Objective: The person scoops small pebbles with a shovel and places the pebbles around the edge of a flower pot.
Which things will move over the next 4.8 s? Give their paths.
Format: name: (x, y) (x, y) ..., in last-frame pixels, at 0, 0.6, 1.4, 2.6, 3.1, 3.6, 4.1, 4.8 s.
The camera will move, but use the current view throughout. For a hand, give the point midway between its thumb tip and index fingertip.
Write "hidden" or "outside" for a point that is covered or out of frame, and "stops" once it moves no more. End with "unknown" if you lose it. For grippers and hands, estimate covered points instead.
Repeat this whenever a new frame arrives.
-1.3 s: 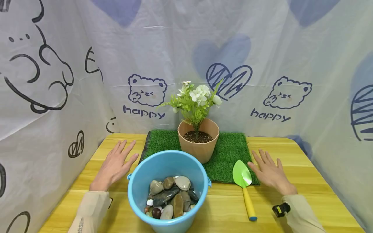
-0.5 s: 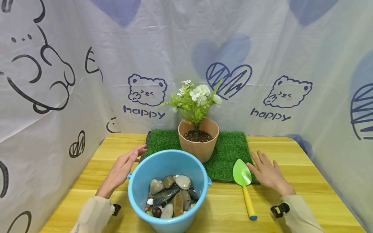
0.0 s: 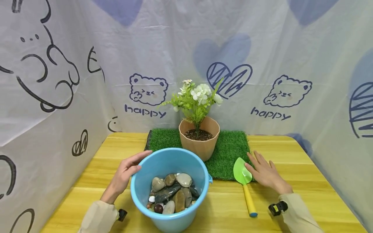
light blue plastic bucket: (171, 187) (170, 187) (172, 186) (185, 185) (192, 185) (198, 185) stops
green shovel with yellow handle: (245, 184) (245, 184) (245, 184) (245, 184) (245, 184) (245, 183) (246, 181) (246, 157)
left hand: (147, 155) (151, 157) (148, 158) (162, 155) (168, 154) (172, 153) (174, 153) (178, 151)
right hand: (242, 156) (246, 157) (241, 158) (242, 182) (243, 189) (241, 192) (245, 186) (243, 162)

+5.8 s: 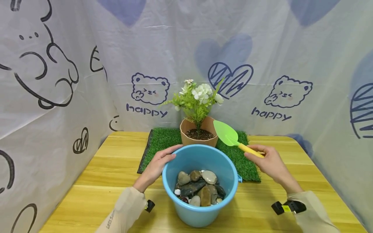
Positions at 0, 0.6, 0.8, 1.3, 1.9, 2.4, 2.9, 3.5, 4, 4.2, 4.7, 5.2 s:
green shovel with yellow handle: (238, 144) (228, 150) (225, 156) (217, 166) (215, 167) (214, 167) (214, 169) (214, 172) (213, 177) (210, 178) (202, 179) (200, 180)
right hand: (240, 150) (234, 152) (232, 156) (223, 164) (221, 166) (221, 164) (221, 167) (221, 168) (219, 173) (216, 174) (208, 175) (207, 178)

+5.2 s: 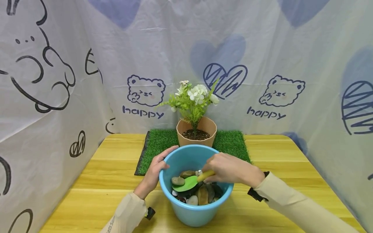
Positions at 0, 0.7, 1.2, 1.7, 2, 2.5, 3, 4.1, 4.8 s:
green shovel with yellow handle: (197, 179) (199, 173) (199, 170) (200, 167) (200, 168) (200, 167) (202, 165) (209, 162) (209, 161)
rounded gray-beige pebble: (178, 181) (177, 178) (176, 175) (176, 173) (176, 173) (176, 172) (177, 168) (184, 163) (184, 162)
right hand: (204, 178) (207, 171) (206, 166) (206, 163) (206, 163) (206, 163) (209, 160) (217, 158) (217, 158)

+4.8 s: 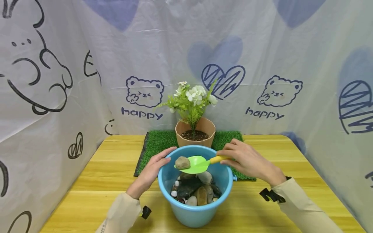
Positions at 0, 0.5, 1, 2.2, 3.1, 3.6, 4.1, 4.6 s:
green shovel with yellow handle: (208, 162) (214, 157) (216, 152) (216, 139) (216, 132) (211, 133) (208, 133) (207, 133)
rounded gray-beige pebble: (182, 163) (188, 157) (190, 152) (192, 136) (195, 129) (191, 131) (189, 132) (188, 133)
right hand: (215, 158) (222, 154) (224, 149) (224, 137) (222, 131) (216, 132) (213, 132) (211, 132)

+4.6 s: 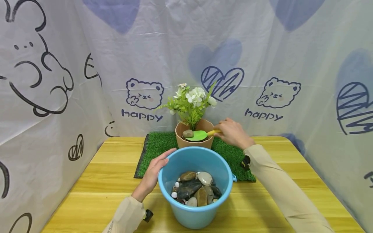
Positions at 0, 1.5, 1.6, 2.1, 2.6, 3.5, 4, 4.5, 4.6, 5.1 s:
green shovel with yellow handle: (207, 134) (205, 135) (205, 135) (208, 133) (208, 133) (207, 134) (203, 136) (206, 139) (206, 140) (210, 141)
right hand: (210, 133) (208, 133) (209, 134) (211, 132) (212, 131) (212, 133) (210, 137) (213, 140) (213, 140) (218, 141)

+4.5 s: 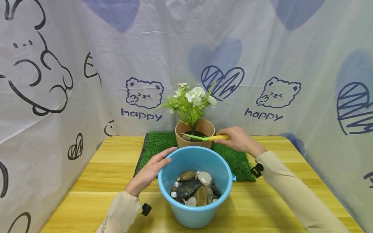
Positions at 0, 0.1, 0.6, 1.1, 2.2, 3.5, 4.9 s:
green shovel with yellow handle: (206, 138) (206, 139) (210, 141) (210, 150) (210, 160) (211, 172) (204, 174)
right hand: (213, 139) (213, 140) (218, 141) (216, 149) (217, 157) (215, 166) (210, 170)

